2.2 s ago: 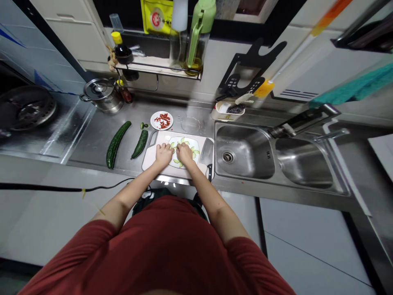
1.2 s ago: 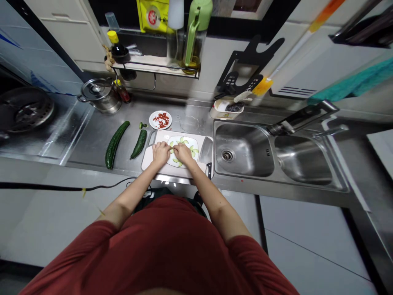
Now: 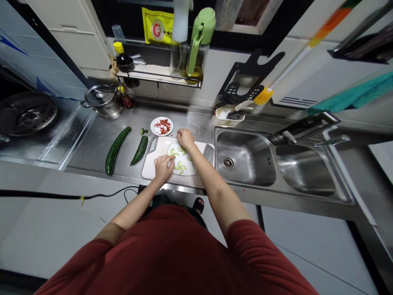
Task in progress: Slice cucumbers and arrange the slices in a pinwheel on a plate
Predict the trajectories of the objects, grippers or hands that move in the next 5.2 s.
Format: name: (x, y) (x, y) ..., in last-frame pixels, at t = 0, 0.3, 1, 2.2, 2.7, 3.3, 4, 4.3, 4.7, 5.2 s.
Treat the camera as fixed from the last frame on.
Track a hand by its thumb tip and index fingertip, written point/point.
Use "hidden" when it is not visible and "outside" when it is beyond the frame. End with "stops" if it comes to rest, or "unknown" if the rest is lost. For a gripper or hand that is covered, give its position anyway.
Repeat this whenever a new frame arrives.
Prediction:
small red chili piece: hidden hidden (170, 124) (186, 142) (185, 148) (185, 148) (185, 148) (184, 148) (184, 148) hidden
left hand: (173, 161)/(174, 158) (173, 160)/(175, 157) (171, 159)/(173, 155) (176, 146)/(176, 143) (181, 147)/(180, 146) (182, 147)/(181, 146) (182, 148)/(181, 147) (182, 148)/(182, 147) (182, 148)/(181, 147) (181, 151)/(180, 149)
right hand: (179, 134)/(177, 133) (173, 128)/(172, 128) (171, 125)/(170, 126) (187, 141)/(186, 142) (187, 148)/(186, 149) (186, 148)/(186, 150) (187, 149)/(187, 149) (186, 149)/(187, 149) (187, 149)/(187, 149) (185, 141)/(184, 141)

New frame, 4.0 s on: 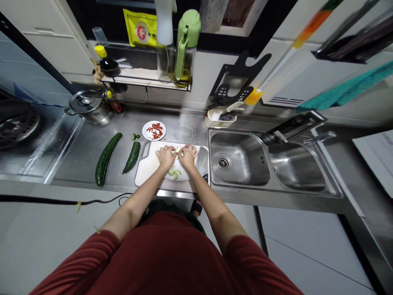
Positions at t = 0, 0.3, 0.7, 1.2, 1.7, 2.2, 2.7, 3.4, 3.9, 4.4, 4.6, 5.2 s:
small red chili piece: hidden hidden hidden hidden hidden hidden hidden (161, 132) (167, 133) (176, 142) (180, 146) (189, 160)
left hand: (176, 152)/(175, 151) (176, 152)/(175, 151) (175, 152)/(175, 151) (174, 156)/(173, 154) (171, 162)/(171, 160) (170, 162)/(170, 160) (169, 162)/(169, 159) (169, 162)/(168, 159) (173, 163)/(172, 160) (175, 162)/(175, 160) (176, 162)/(176, 160) (180, 164)/(181, 163)
right hand: (180, 153)/(180, 153) (180, 153)/(180, 153) (181, 153)/(180, 153) (178, 145)/(177, 145) (169, 136)/(168, 136) (163, 132)/(162, 134) (163, 133)/(161, 133) (164, 131)/(162, 132) (170, 133)/(168, 134) unknown

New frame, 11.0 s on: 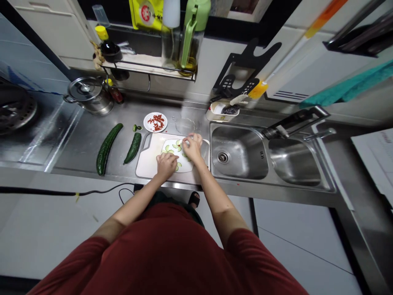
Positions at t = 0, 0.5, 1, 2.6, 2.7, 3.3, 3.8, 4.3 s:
small red chili piece: hidden hidden (163, 125) hidden (176, 133) (178, 159) (175, 163) (175, 163)
left hand: (176, 160)/(179, 158) (173, 161)/(176, 159) (170, 160)/(173, 157) (169, 159)/(171, 157) (169, 160)/(171, 157) (169, 161)/(171, 159) (172, 162)/(172, 160) (174, 163)/(174, 161)
right hand: (184, 142)/(183, 142) (170, 127)/(169, 128) (165, 124)/(163, 125) unknown

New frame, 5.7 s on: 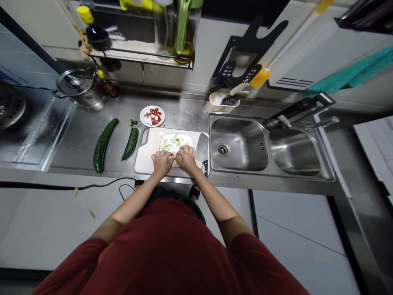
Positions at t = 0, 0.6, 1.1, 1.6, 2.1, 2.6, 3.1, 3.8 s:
small red chili piece: hidden hidden hidden hidden hidden (165, 125) (172, 129) (169, 145)
left hand: (173, 157)/(173, 156) (172, 157)/(173, 156) (170, 157)/(170, 156) (167, 156)/(168, 154) (166, 156)/(166, 154) (164, 155)/(165, 153) (163, 152)/(163, 150) (162, 148)/(162, 146)
right hand: (177, 157)/(177, 157) (179, 146)/(179, 146) (171, 125)/(169, 127) (167, 124)/(164, 126) (165, 124)/(165, 126) (167, 122)/(166, 125) (175, 127)/(173, 129) (170, 145)/(170, 146)

